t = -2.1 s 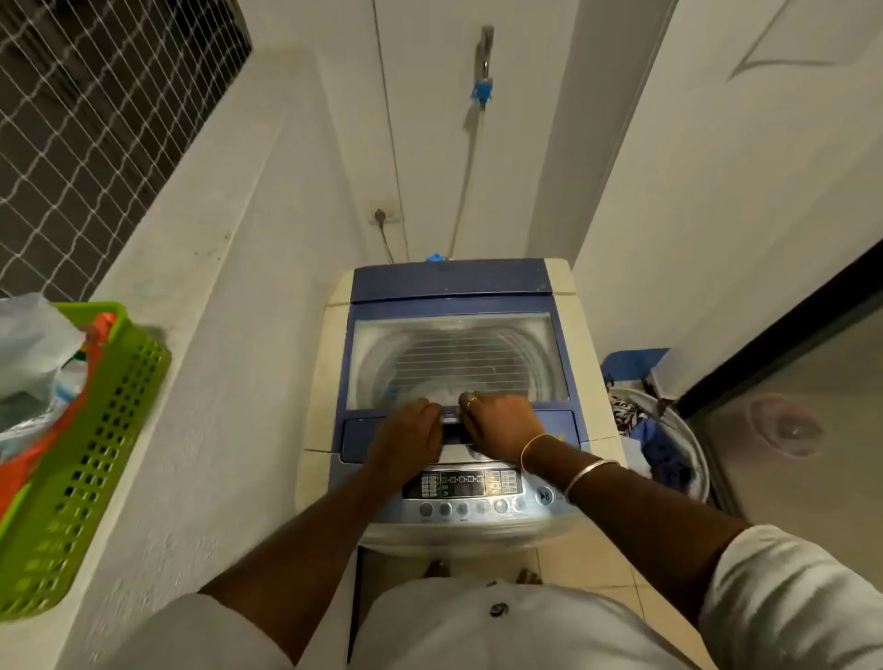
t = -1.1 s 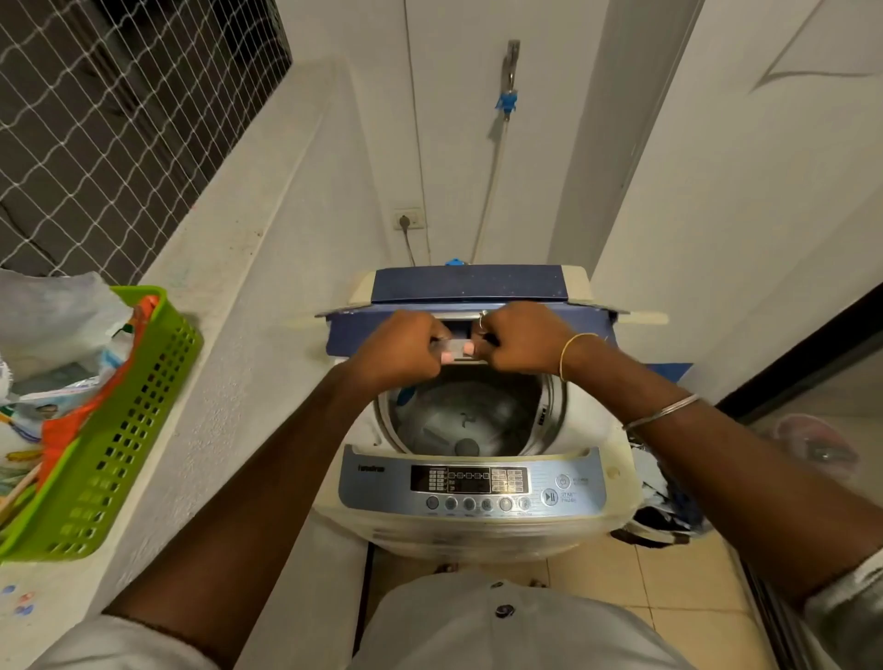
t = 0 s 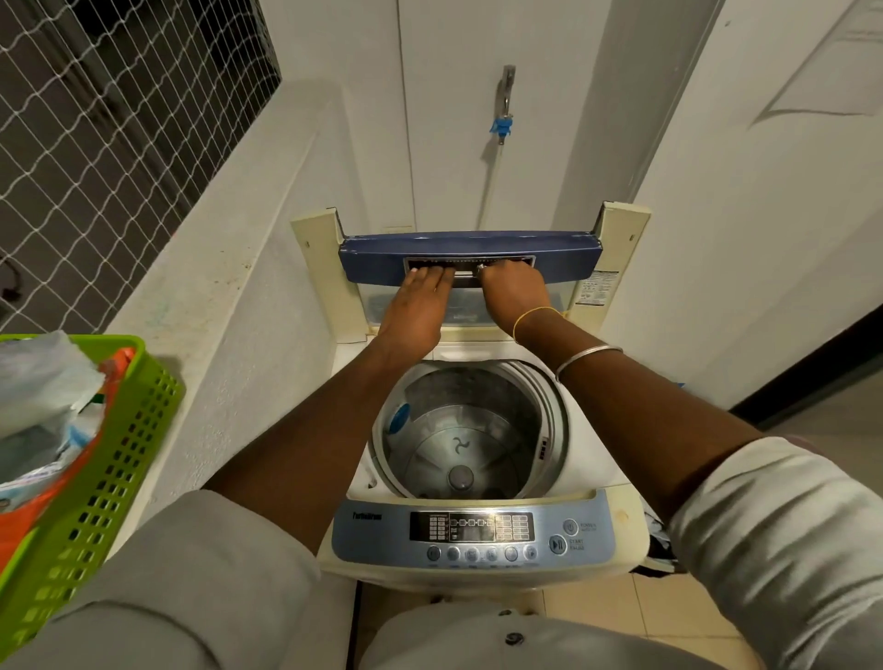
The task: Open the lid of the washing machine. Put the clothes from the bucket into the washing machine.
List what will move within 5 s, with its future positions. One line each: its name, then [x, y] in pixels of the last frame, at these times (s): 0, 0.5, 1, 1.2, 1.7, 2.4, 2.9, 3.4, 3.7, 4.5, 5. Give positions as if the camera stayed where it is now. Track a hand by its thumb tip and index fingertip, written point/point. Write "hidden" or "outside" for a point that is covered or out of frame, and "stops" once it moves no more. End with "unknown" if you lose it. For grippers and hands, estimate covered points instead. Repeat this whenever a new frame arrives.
blue and cream washing machine lid: [466, 280] [470, 280] [425, 281] stops
blue and white clothes bundle: [669, 499] [669, 499] [669, 499] [669, 499] [669, 499] [669, 499] [669, 499] [669, 499] [655, 491] [666, 474] [589, 356]
left hand: [430, 319]/[449, 264] [446, 313]/[452, 262] [442, 332]/[440, 283] [442, 371]/[436, 331] [495, 472]/[470, 432] [594, 482]/[571, 441] [716, 457]/[707, 424] [683, 485]/[659, 469] [669, 500]/[631, 473] [692, 446]/[688, 451] [690, 344]/[675, 357]
right hand: [492, 292]/[490, 279] [498, 300]/[482, 268] [477, 331]/[476, 284] [472, 377]/[480, 330] [527, 482]/[533, 421] [625, 500]/[631, 443] [729, 458]/[714, 420] [696, 473]/[692, 446] [669, 497]/[679, 469] [724, 444]/[724, 457] [720, 325]/[746, 345]

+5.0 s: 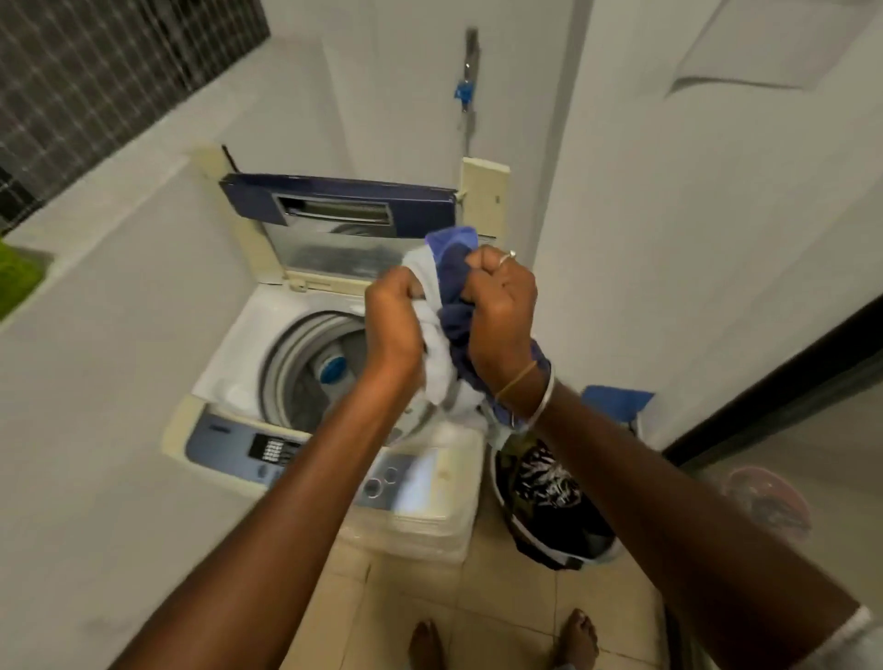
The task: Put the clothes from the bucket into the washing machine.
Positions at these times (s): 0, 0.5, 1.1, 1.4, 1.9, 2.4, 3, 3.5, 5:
blue and white clothes bundle: [448, 318] [355, 325] [375, 408] [375, 408] [375, 408] [375, 408] [375, 408] [375, 408] hidden
black-and-white print and olive clothes bundle: [545, 479] [545, 479] [545, 479] [545, 479] [545, 479] [546, 458] [568, 450] [525, 367] [359, 328]
left hand: [415, 283]/[399, 294] [277, 261]/[276, 273] [409, 359]/[413, 355] [531, 363]/[536, 363] [551, 436]/[555, 431] [555, 463]/[536, 429] [557, 430]/[559, 436] [487, 294]/[493, 312] [328, 320]/[330, 315]
right hand: [455, 270]/[450, 286] [319, 245]/[311, 257] [443, 353]/[446, 351] [540, 369]/[542, 367] [596, 431]/[595, 430] [545, 459]/[563, 430] [573, 428]/[576, 427] [527, 307]/[537, 311] [331, 273]/[333, 264]

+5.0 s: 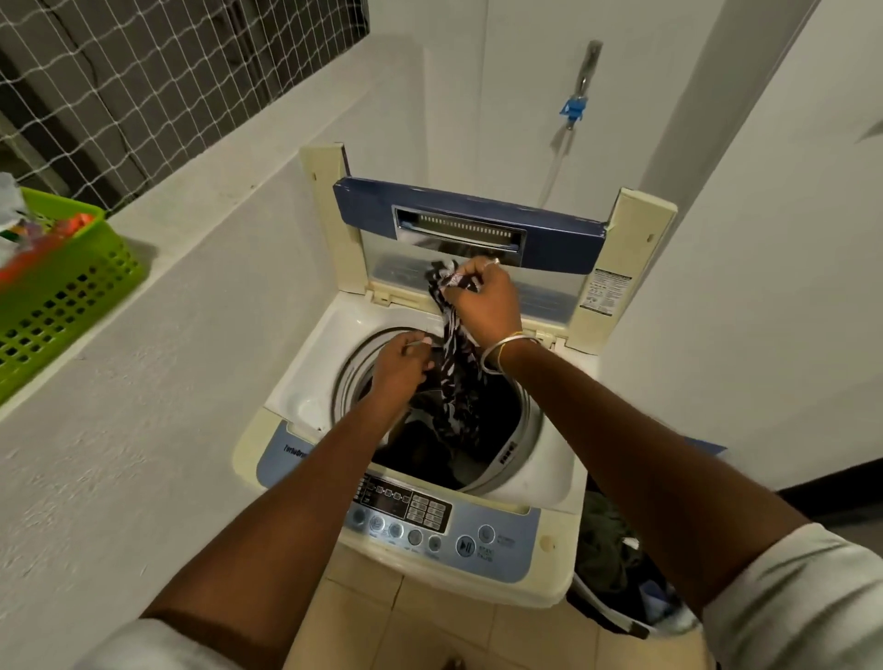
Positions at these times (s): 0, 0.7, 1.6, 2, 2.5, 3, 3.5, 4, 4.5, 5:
black-and-white print and olive clothes bundle: [458, 359] [478, 433] [478, 433] [478, 433] [478, 433] [478, 433] [478, 433] [478, 433] [478, 433] hidden
dark grey-green garment: [603, 546] [603, 546] [603, 546] [591, 542] [617, 513] [642, 429] [470, 338] [414, 433] stops
left hand: [428, 348]/[431, 343] [569, 376]/[569, 386] [642, 524]/[613, 497] [619, 556]/[598, 509] [635, 506]/[630, 496] [677, 439]/[667, 426] [471, 349]/[465, 333] [507, 392]/[505, 384] [657, 459]/[668, 462] [633, 514]/[622, 492]
right hand: [446, 300]/[450, 291] [601, 374]/[597, 380] [643, 524]/[647, 511] [611, 530]/[614, 506] [650, 506]/[653, 500] [697, 434]/[709, 443] [496, 341]/[503, 343] [545, 390]/[544, 388] [681, 454]/[678, 452] [637, 511]/[645, 501]

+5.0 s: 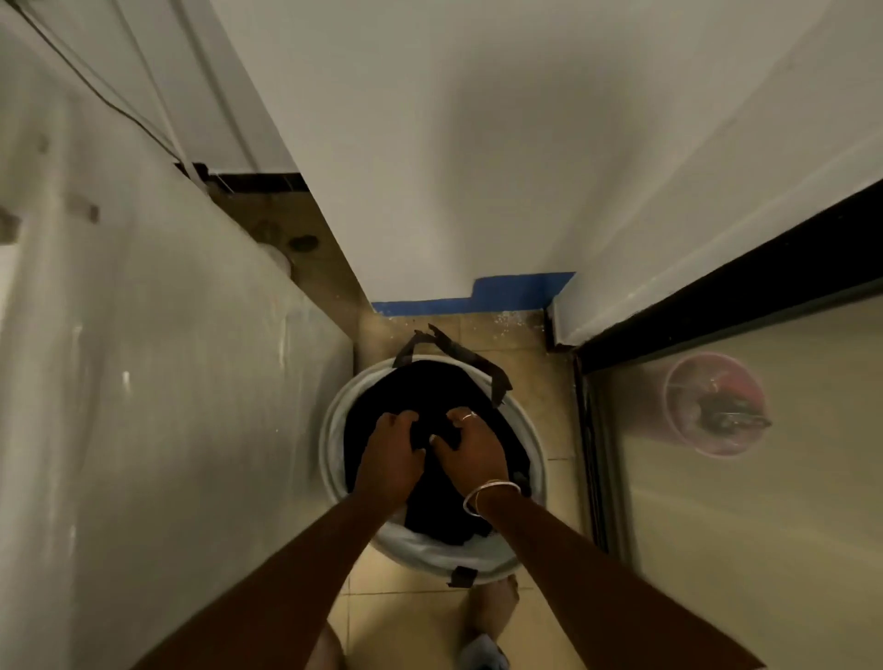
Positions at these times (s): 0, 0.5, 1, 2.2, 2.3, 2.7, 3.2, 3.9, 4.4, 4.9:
large black garment: [435, 449] [418, 441] [419, 440] hidden hidden hidden outside stops
left hand: [424, 443]/[412, 410] [418, 438]/[394, 389] [394, 435]/[394, 428] unknown
right hand: [429, 438]/[446, 410] [413, 452]/[433, 388] [427, 448]/[435, 445] unknown

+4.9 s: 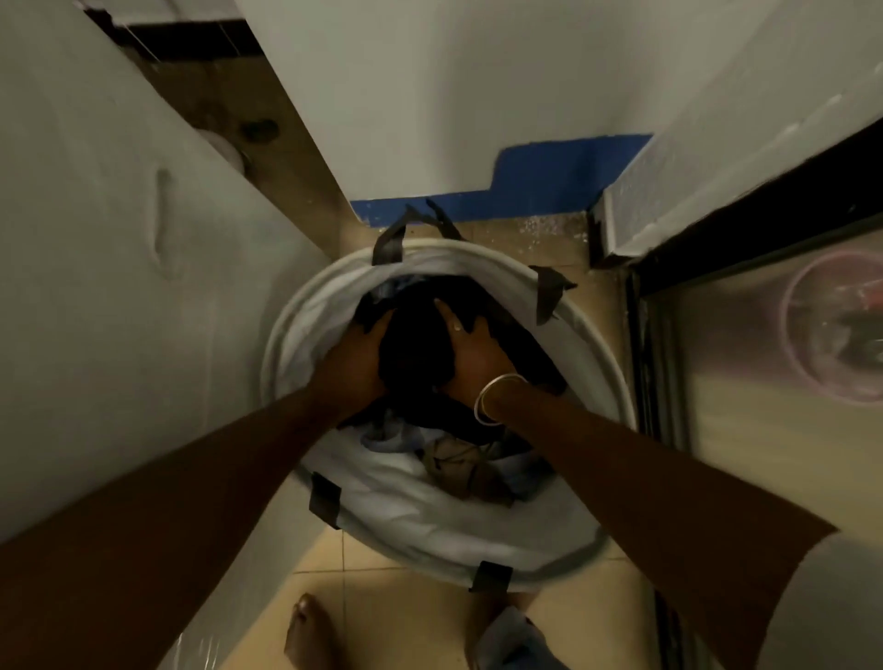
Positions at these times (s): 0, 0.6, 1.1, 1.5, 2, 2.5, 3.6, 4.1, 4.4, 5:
smaller black garment: [418, 352] [406, 367] hidden hidden hidden hidden hidden hidden hidden hidden
blue plaid shirt: [400, 435] [400, 435] [400, 435] [400, 435] [400, 435] [400, 435] [409, 359] [363, 402] hidden hidden
left hand: [388, 378]/[384, 309] [246, 331]/[265, 330] unknown
right hand: [430, 365]/[440, 299] [409, 319]/[410, 320] unknown

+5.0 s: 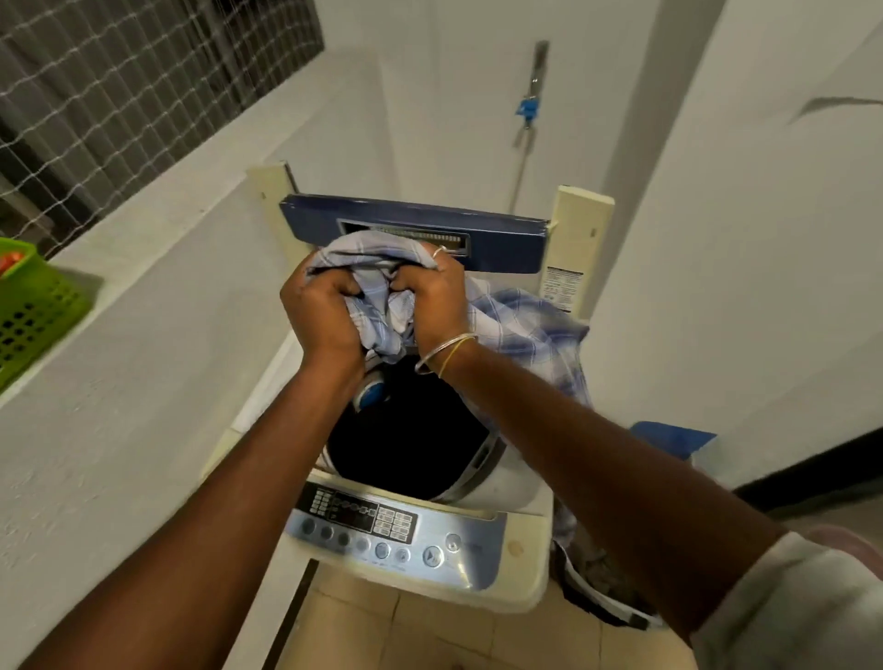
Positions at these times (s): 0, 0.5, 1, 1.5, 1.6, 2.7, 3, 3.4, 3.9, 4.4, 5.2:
blue plaid shirt: [448, 311] [485, 410] [522, 415] [516, 405] [480, 383] [427, 420] [419, 420] [428, 421] [501, 409] hidden hidden
tan brown garment: [607, 577] [607, 577] [607, 577] [607, 577] [607, 577] [607, 577] [607, 577] [607, 577] [607, 577] [607, 577] [629, 520]
left hand: [357, 288]/[360, 260] [423, 422]/[420, 408] [527, 449]/[550, 378] [497, 373]/[502, 359] [448, 337]/[452, 324] [442, 455]/[444, 438] [415, 406]/[420, 405] [411, 396]/[415, 395] [634, 385]/[637, 391] [625, 479]/[621, 480] [601, 512]/[590, 508]
right hand: [395, 283]/[380, 249] [439, 411]/[441, 396] [548, 423]/[582, 403] [512, 371]/[518, 353] [470, 331]/[482, 314] [471, 442]/[478, 433] [423, 389]/[424, 384] [448, 392]/[446, 386] [645, 401]/[646, 406] [632, 499]/[639, 499] [613, 522]/[615, 515]

